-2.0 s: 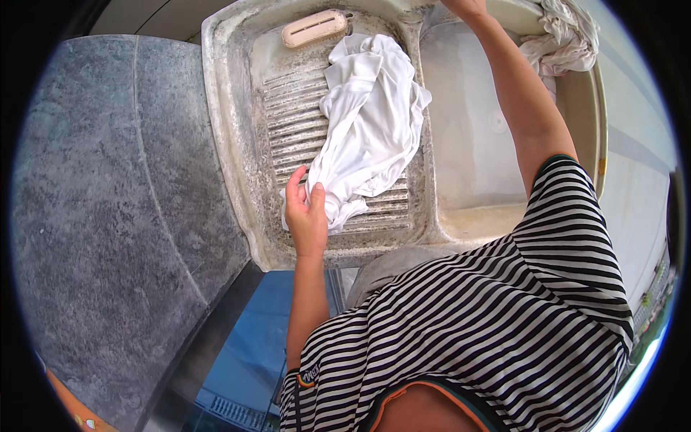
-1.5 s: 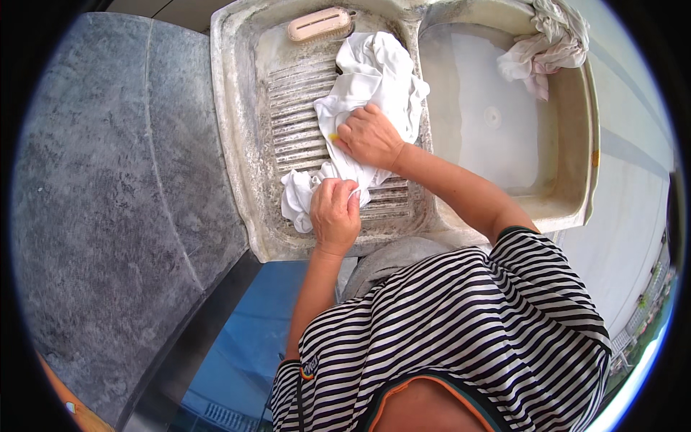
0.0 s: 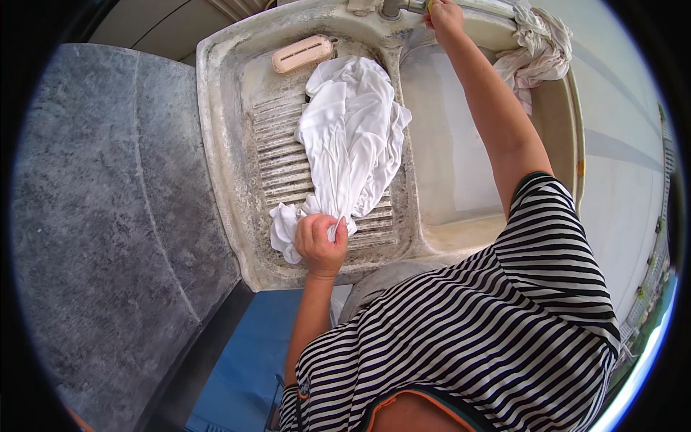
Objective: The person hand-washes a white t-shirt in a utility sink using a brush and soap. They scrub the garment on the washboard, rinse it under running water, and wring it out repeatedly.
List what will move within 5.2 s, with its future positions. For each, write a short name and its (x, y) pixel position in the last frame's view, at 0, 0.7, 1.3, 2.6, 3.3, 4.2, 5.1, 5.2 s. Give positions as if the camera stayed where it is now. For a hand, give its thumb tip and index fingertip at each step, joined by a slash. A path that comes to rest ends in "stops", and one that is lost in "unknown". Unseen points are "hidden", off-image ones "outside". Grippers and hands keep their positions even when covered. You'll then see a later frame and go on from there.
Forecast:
white t-shirt: (348, 146) (346, 160) (341, 165) (344, 150) (306, 207) (323, 193) (289, 228) (290, 223)
left hand: (341, 219)/(331, 221) (351, 206)/(320, 179) (362, 196)/(316, 166) (353, 180)/(324, 160) (243, 189)/(251, 187) (262, 184)/(285, 168) (186, 229)/(199, 208) (201, 212)/(214, 197)
right hand: (431, 0)/(424, 4) (308, 122)/(309, 87) (284, 127)/(288, 115) (290, 88)/(302, 75) (325, 148)/(313, 142) (334, 130)/(348, 114) (344, 197)/(361, 174) (343, 189)/(362, 176)

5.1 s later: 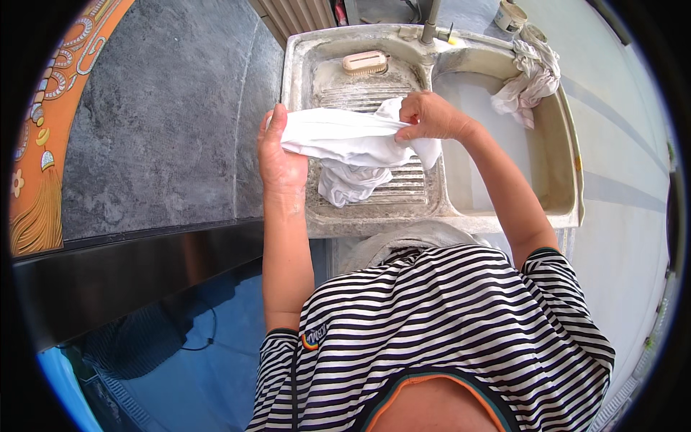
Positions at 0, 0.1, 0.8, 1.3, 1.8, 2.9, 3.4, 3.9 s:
white t-shirt: (351, 143) (353, 139) (382, 138) (369, 146) (390, 138) (375, 141) (379, 140) (381, 123)
left hand: (277, 113)/(290, 109) (289, 113)/(299, 111) (322, 110)/(338, 112) (294, 108)/(302, 130) (323, 111)/(344, 110) (307, 115)/(323, 114) (319, 122)/(341, 120) (375, 161)/(354, 134)
right hand: (394, 132)/(407, 122) (397, 115)/(408, 115) (307, 161)/(327, 159) (387, 111)/(378, 109) (315, 108)/(334, 119) (323, 147)/(330, 130) (302, 166)/(321, 156) (379, 56)/(389, 50)

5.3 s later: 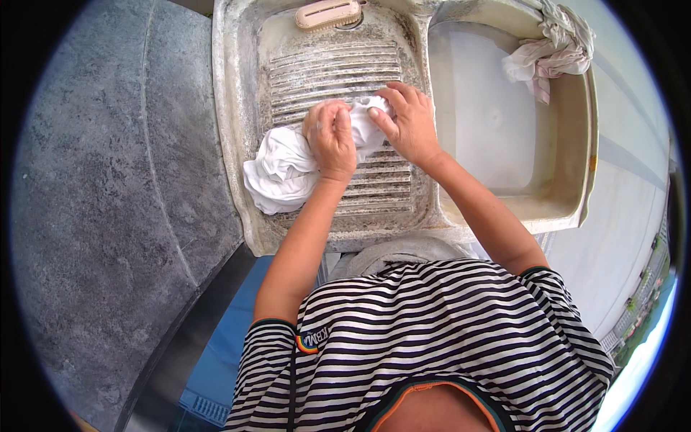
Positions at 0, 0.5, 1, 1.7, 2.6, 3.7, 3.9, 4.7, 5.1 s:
white t-shirt: (297, 157) (292, 136) (288, 114) (295, 135) (298, 129) (308, 154) (284, 118) (301, 150) (296, 106)
left hand: (347, 110)/(345, 114) (345, 74)/(342, 74) (343, 59)/(338, 64) (349, 87)/(334, 88) (355, 74)/(345, 77) (364, 122)/(355, 130) (337, 51)/(330, 56) (370, 116)/(360, 113) (347, 47)/(339, 59)
right hand: (362, 114)/(378, 98) (351, 73)/(364, 70) (346, 51)/(356, 55) (356, 86)/(365, 94) (355, 70)/(362, 76) (351, 125)/(363, 122) (339, 42)/(353, 39) (366, 119)/(372, 114) (350, 43)/(360, 52)

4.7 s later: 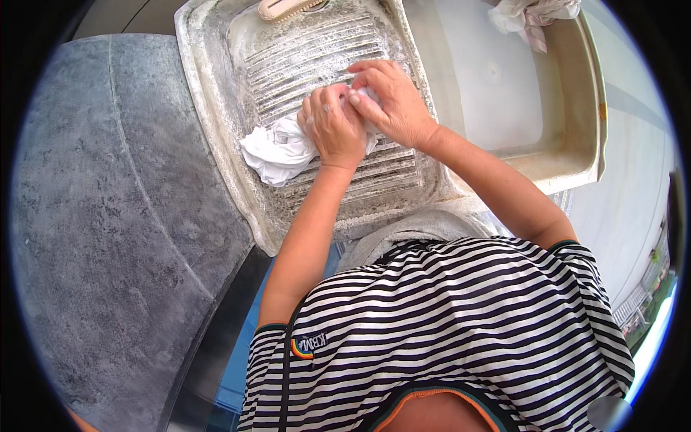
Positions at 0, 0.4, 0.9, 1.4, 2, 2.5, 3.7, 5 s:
white t-shirt: (292, 143) (281, 98) (284, 115) (291, 131) (286, 124) (311, 134) (282, 30) (327, 121)
left hand: (358, 92)/(347, 92) (320, 27)/(316, 41) (323, 40)/(322, 52) (345, 71)/(338, 81) (345, 72)/(337, 76) (370, 118)/(361, 118) (175, 4)/outside (324, 200)/(321, 187)
right hand: (353, 97)/(359, 91) (321, 23)/(336, 29) (331, 38)/(340, 44) (345, 80)/(355, 83) (339, 66)/(349, 67) (360, 113)/(367, 112) (325, 76)/(341, 42) (355, 45)/(338, 33)

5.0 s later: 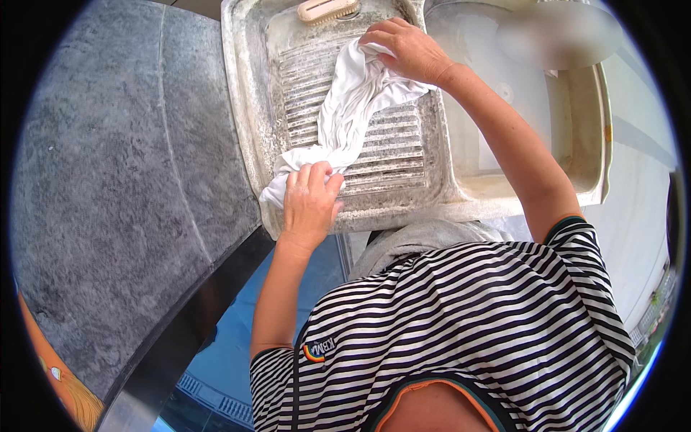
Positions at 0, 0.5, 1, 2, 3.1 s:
white t-shirt: (348, 113) (318, 101) (351, 112) (347, 104) (353, 122)
left hand: (334, 186)/(334, 171) (314, 178)/(313, 159) (349, 140)/(334, 124) (382, 161)/(378, 154) (312, 154)/(310, 149)
right hand: (380, 52)/(366, 39) (376, 9)/(378, 0) (379, 47)/(377, 25) outside (372, 41)/(385, 41)

